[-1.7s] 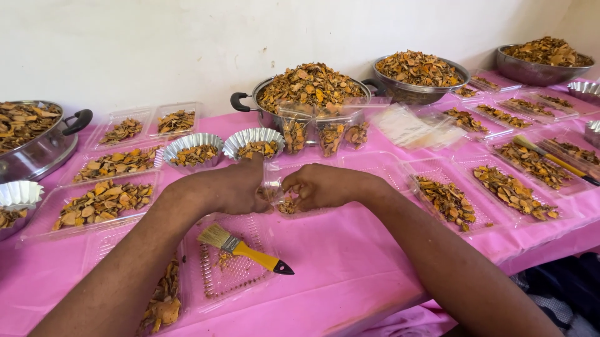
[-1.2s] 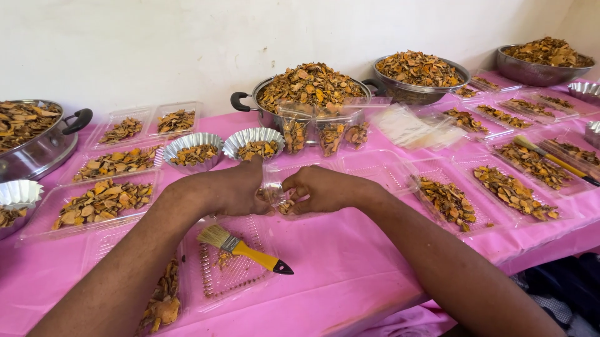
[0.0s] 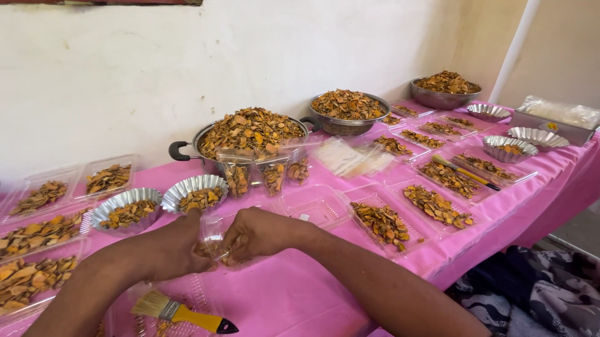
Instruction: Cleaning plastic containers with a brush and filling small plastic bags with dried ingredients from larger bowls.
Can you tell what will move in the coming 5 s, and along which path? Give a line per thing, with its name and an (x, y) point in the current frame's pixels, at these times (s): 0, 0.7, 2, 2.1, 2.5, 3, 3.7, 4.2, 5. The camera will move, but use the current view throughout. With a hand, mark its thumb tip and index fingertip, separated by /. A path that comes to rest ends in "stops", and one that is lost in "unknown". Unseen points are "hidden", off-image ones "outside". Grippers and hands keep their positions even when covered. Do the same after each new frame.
small clear plastic bag: (211, 240) (216, 224) (216, 224) (216, 223) (221, 224) (226, 226) (202, 210) (209, 229) (208, 231)
left hand: (216, 267)/(202, 219) (220, 256)/(200, 214) (223, 256)/(201, 219) (223, 256)/(201, 219) (232, 255)/(211, 215) (235, 259)/(218, 213) (226, 227)/(196, 196) (207, 267)/(193, 213) (207, 264)/(195, 217)
right hand: (231, 261)/(222, 256) (215, 204)/(214, 195) (235, 212)/(211, 216) (236, 214)/(212, 215) (221, 204)/(216, 197) (225, 204)/(223, 198) (230, 181)/(215, 197) (245, 216)/(235, 219) (247, 240)/(252, 245)

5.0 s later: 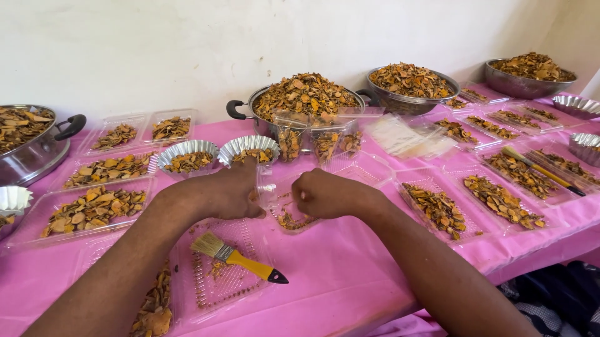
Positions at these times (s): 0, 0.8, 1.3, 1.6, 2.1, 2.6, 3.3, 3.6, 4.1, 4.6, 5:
small clear plastic bag: (263, 187) (263, 188) (246, 154) (247, 144) (267, 166) (284, 154) (292, 177) (291, 176) (290, 177) (275, 161) (241, 140)
clear plastic clamshell container: (328, 190) (326, 196) (337, 173) (353, 160) (373, 145) (386, 114) (352, 87) (351, 86) (344, 81) (354, 104) (342, 159)
left hand: (261, 217)/(252, 172) (261, 221)/(251, 172) (265, 175)/(233, 147) (269, 156)/(230, 135) (290, 175)/(260, 155) (301, 170)/(281, 139) (310, 174)/(301, 179) (313, 175)/(300, 178) (309, 173)/(292, 180) (297, 158)/(288, 154) (271, 123)/(234, 121)
right hand: (298, 202)/(301, 208) (319, 185)/(308, 166) (330, 153)/(325, 146) (354, 135)/(335, 127) (378, 124)/(359, 119) (383, 85)/(372, 87) (350, 80)/(328, 54) (348, 80)/(327, 54) (337, 77)/(314, 47) (367, 84)/(358, 75) (336, 150)/(332, 136)

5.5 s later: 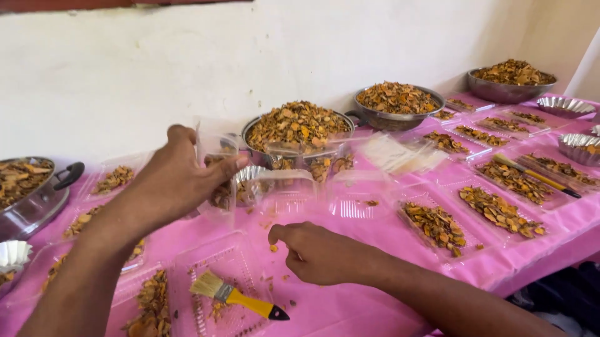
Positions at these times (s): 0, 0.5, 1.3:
clear plastic clamshell container: (321, 195) (320, 203) (322, 211)
left hand: (247, 160)/(201, 149) (241, 158)/(199, 154) (229, 157)/(193, 151)
right hand: (294, 252)/(272, 248) (304, 211)/(288, 203) (295, 266)/(272, 251)

